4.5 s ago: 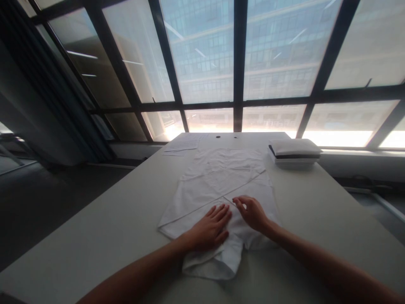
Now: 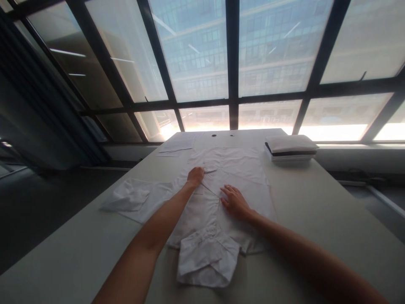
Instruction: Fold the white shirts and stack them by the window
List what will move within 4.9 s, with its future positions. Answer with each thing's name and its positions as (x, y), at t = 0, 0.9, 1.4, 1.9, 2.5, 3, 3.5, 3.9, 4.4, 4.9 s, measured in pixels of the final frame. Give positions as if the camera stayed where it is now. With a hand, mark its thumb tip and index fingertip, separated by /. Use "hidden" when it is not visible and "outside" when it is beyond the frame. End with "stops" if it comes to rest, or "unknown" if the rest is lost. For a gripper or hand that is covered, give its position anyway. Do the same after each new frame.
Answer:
white long-sleeved shirt: (215, 195) (217, 195) (216, 197) (217, 195) (218, 193) (219, 193) (218, 192) (220, 193) (222, 195) (225, 199)
left hand: (204, 170)/(204, 172) (235, 188)/(240, 187) (218, 188)/(223, 186) (218, 191)/(221, 184) (218, 189)/(221, 183) (218, 189)/(220, 183) (219, 190)/(221, 183) (220, 191)/(222, 183) (224, 195)/(226, 186) (231, 198)/(231, 188)
right hand: (223, 199)/(220, 189) (239, 175)/(238, 168) (245, 175)/(244, 175) unknown

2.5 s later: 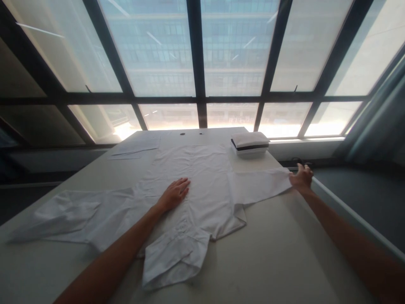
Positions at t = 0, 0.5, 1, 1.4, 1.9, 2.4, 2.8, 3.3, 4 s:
white long-sleeved shirt: (187, 193) (189, 191) (188, 191) (190, 192) (191, 193) (195, 196) stops
left hand: (187, 188)/(191, 182) (187, 188)/(190, 182) (188, 189)/(191, 182) (189, 190)/(191, 181) (194, 193)/(196, 184) (201, 194)/(201, 185) (195, 194)/(199, 184) stops
right hand: (289, 172)/(297, 164) (242, 183)/(246, 175) (264, 182)/(266, 174) (231, 184)/(234, 174) (225, 192)/(227, 181) (227, 193)/(229, 182) (201, 193)/(203, 182) (235, 174)/(239, 167) (235, 196)/(237, 184)

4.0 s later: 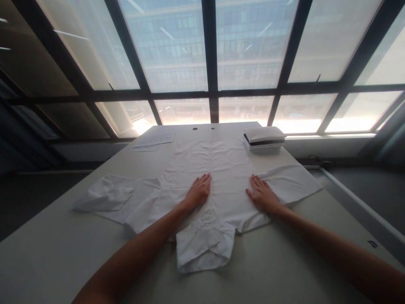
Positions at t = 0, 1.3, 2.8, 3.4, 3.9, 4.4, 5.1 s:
left hand: (209, 185)/(213, 177) (210, 185)/(213, 177) (192, 201)/(192, 189) (177, 216)/(179, 201) (201, 188)/(202, 177) (207, 191)/(208, 179) (205, 181)/(205, 172)
right hand: (248, 190)/(250, 178) (248, 216)/(243, 197) (220, 187)/(218, 178) (220, 187)/(218, 178) (219, 187)/(218, 178) (217, 192)/(216, 181) (209, 181)/(209, 172)

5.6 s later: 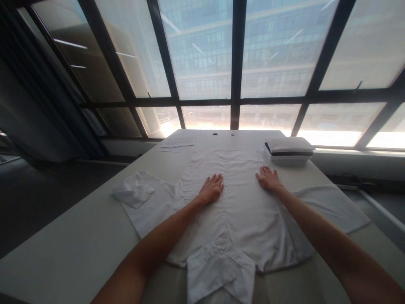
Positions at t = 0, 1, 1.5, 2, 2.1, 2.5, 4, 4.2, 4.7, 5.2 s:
right hand: (258, 174)/(261, 167) (249, 173)/(251, 167) (235, 179)/(234, 172) (238, 176)/(239, 168) (238, 176)/(239, 169) (238, 175)/(238, 169) (223, 177)/(222, 170) (235, 170)/(235, 164) (248, 163)/(250, 157) (230, 174)/(229, 167)

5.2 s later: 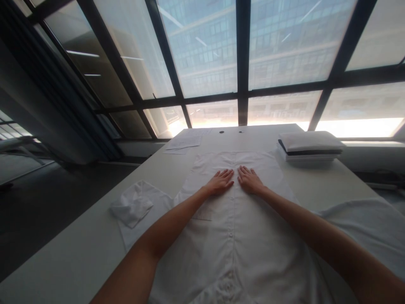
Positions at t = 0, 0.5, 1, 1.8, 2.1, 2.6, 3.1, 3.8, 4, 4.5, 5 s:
left hand: (233, 182)/(234, 172) (208, 163)/(205, 158) (231, 171)/(232, 163) (231, 169)/(233, 163) (231, 170)/(233, 163) (232, 169)/(234, 162) (231, 159)/(232, 154) (230, 159)/(232, 154) (214, 157)/(215, 153) (227, 166)/(227, 160) (228, 167)/(228, 161)
right hand: (239, 177)/(238, 169) (239, 177)/(238, 169) (239, 178)/(238, 169) (234, 177)/(231, 168) (244, 162)/(243, 156) (243, 162)/(242, 156) (236, 165)/(234, 159) (233, 162)/(234, 156) (233, 163)/(234, 156) (233, 163)/(234, 156) (260, 155)/(263, 151)

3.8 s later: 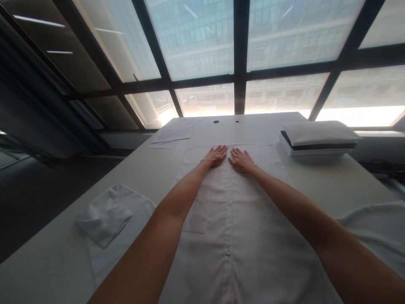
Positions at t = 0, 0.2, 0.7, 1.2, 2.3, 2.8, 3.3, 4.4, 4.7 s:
white long-sleeved shirt: (230, 209) (229, 209) (230, 210) (229, 210) (230, 216) (228, 224) (230, 221) (231, 226) (230, 220)
left hand: (225, 154)/(227, 148) (207, 152)/(208, 147) (223, 163)/(222, 155) (223, 165)/(223, 156) (194, 175)/(195, 167) (225, 200)/(226, 186) stops
right hand: (229, 158)/(230, 151) (229, 159)/(230, 151) (229, 158)/(230, 151) (259, 149)/(262, 144) (266, 177)/(266, 166) (230, 205)/(230, 185) (236, 205)/(240, 186) (233, 225)/(228, 201) (265, 186)/(266, 173)

